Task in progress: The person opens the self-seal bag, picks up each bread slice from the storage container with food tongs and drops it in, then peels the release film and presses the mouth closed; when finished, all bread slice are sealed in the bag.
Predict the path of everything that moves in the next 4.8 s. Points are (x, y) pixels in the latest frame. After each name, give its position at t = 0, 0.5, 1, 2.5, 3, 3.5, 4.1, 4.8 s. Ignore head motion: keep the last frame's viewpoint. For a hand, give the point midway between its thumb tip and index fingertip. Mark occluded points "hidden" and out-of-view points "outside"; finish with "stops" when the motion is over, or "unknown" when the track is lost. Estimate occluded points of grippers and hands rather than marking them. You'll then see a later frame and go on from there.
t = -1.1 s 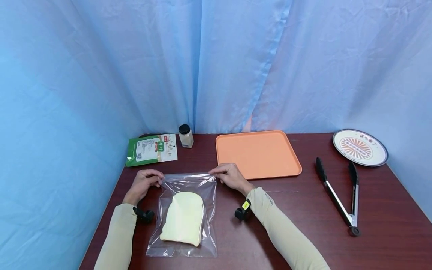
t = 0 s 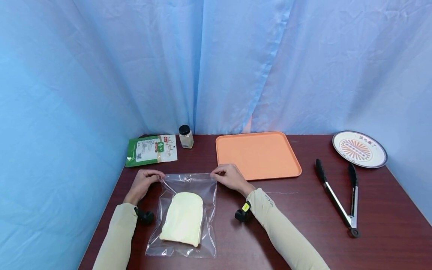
clear self-seal bag with bread slices: (185, 214) (185, 213) (186, 211) (186, 212) (185, 211) (184, 208) (184, 206) (183, 203)
left hand: (167, 173) (169, 174) (169, 169) (170, 168) (170, 167) (166, 168) (166, 167) (167, 164)
right hand: (214, 175) (215, 175) (218, 170) (174, 169) (190, 171) (203, 168) (206, 168) (212, 163)

